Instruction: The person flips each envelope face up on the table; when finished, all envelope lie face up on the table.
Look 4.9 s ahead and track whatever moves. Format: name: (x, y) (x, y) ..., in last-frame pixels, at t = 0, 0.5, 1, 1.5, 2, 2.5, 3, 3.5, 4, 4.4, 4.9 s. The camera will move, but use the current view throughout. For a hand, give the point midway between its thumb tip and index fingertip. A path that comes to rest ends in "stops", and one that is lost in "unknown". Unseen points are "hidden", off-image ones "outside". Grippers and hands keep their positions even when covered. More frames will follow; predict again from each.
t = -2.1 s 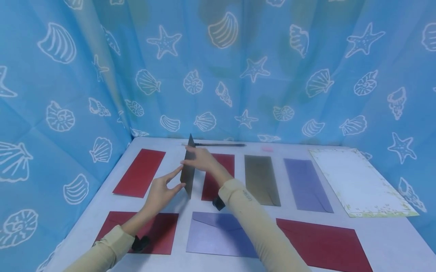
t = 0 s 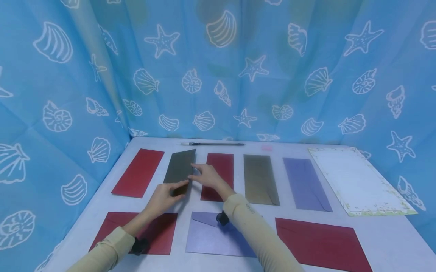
left hand: (191, 186) (193, 189) (194, 192) (184, 190) (174, 198) (173, 197) (170, 198) (147, 195) (125, 188) stops
right hand: (195, 168) (194, 174) (194, 176) (193, 177) (189, 199) (189, 198) (187, 196) (170, 192) (151, 192) (148, 195) (147, 199)

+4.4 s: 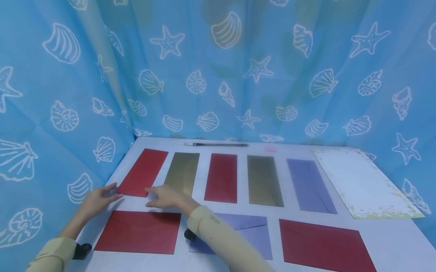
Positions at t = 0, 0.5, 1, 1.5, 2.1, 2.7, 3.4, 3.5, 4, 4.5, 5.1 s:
red envelope: (143, 172) (143, 172) (142, 171) (143, 168) (146, 165) (151, 163) (156, 163) (157, 163) (153, 161) (148, 169) (147, 173)
left hand: (128, 188) (129, 188) (126, 184) (128, 179) (136, 174) (145, 173) (154, 175) (155, 175) (153, 178) (153, 185) (153, 188)
right hand: (153, 195) (152, 198) (152, 197) (154, 196) (154, 195) (155, 159) (158, 157) (159, 157) (159, 160) (161, 168) (162, 175)

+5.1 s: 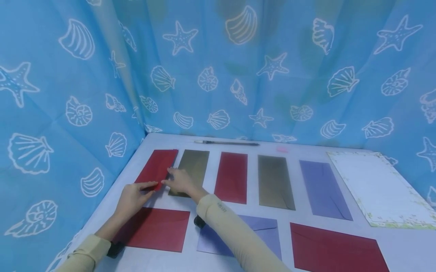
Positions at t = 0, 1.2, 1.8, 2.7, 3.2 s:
left hand: (162, 186) (164, 189) (152, 195) stops
right hand: (172, 173) (172, 177) (163, 196) stops

